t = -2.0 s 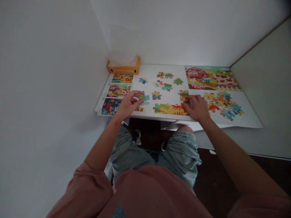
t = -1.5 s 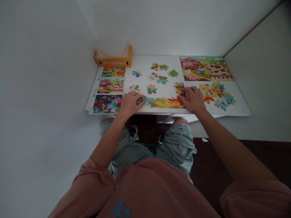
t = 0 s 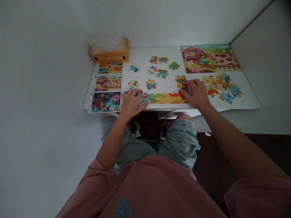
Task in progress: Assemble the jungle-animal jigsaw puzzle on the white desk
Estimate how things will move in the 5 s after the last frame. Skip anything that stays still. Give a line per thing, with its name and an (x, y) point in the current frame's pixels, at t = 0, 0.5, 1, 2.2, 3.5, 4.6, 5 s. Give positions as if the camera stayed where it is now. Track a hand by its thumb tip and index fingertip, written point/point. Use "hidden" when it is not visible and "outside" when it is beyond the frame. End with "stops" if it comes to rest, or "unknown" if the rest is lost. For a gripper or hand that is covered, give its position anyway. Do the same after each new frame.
green, teal and cream puzzle piece: (145, 100) (145, 99) (142, 96) (132, 75) (141, 75) stops
left hand: (148, 102)/(150, 96) (150, 105)/(146, 95) (144, 99)/(143, 91) (139, 83)/(139, 76) (130, 69)/(135, 72) (124, 70)/(133, 71) (131, 70)/(136, 69)
right hand: (185, 91)/(187, 84) (186, 91)/(187, 83) (187, 92)/(188, 84) (187, 90)/(187, 82) (190, 88)/(191, 78) (188, 89)/(190, 78) (188, 90)/(188, 80)

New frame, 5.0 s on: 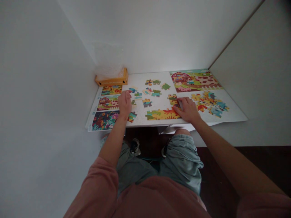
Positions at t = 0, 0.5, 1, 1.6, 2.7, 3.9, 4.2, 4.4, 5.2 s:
cream puzzle piece with green patch: (133, 103) (131, 105) (141, 115) (143, 116) (143, 119) (127, 98) stops
left hand: (129, 94)/(133, 93) (132, 109)/(128, 102) (140, 116)/(141, 109) (144, 119)/(146, 113) (147, 125)/(146, 115) (128, 101)/(127, 97) (127, 101)/(126, 97) (127, 101)/(126, 97) (127, 100)/(119, 93)

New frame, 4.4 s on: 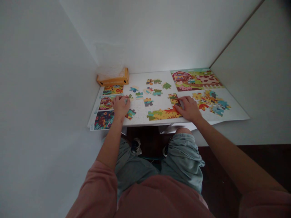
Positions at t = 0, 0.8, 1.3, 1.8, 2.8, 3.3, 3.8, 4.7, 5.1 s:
green and teal edge puzzle piece: (157, 93) (157, 93) (157, 93) (157, 93) (157, 93) (157, 93) (157, 93) (157, 90) (136, 108)
left hand: (129, 100)/(127, 96) (128, 99)/(121, 92) (130, 101)/(128, 97) (130, 100)/(124, 95) (131, 100)/(128, 97) (133, 100)/(131, 96) (138, 99)/(136, 90) (159, 92)/(159, 89) (135, 110)/(133, 105)

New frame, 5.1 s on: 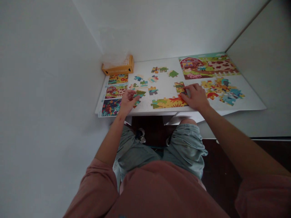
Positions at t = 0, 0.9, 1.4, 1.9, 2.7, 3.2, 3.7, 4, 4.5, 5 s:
green and teal edge puzzle piece: (140, 94) (139, 97) (145, 103) (147, 105) stops
left hand: (139, 97)/(137, 91) (143, 101)/(140, 93) (149, 109)/(149, 100) (150, 108)/(152, 103) (141, 106)/(139, 95) (136, 106)/(134, 100) (139, 106)/(141, 102) (140, 107)/(140, 100) (143, 109)/(145, 105) (147, 97)/(146, 91)

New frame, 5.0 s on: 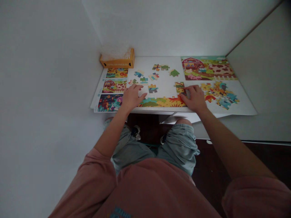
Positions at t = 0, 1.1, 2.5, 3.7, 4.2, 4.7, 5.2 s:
yellow, blue and grey puzzle piece: (153, 88) (138, 94) stops
left hand: (148, 95)/(146, 88) (137, 90)/(136, 90) (144, 109)/(144, 98) (145, 108)/(145, 98) (143, 104)/(143, 95) (134, 87)/(130, 81) (132, 88)/(128, 81)

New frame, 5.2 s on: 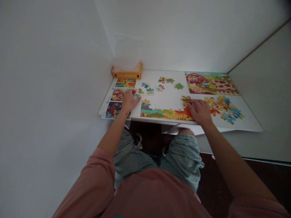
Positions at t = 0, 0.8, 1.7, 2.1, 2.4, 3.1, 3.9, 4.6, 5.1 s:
puzzle piece with brown tree trunk: (162, 80) (162, 80) (162, 76) (147, 96) stops
left hand: (140, 98)/(137, 92) (146, 100)/(149, 95) (147, 91)/(148, 85) (146, 106)/(146, 95) (146, 106)/(146, 97) (145, 105)/(146, 99) (145, 99)/(144, 93) (142, 89)/(139, 83) (139, 89)/(139, 82)
right hand: (192, 106)/(189, 103) (195, 102)/(191, 99) (164, 77)/(166, 73) (150, 93)/(150, 91) (151, 97)/(149, 93) (151, 106)/(149, 99) (191, 95)/(188, 93) (194, 99)/(194, 95) (189, 101)/(190, 96)

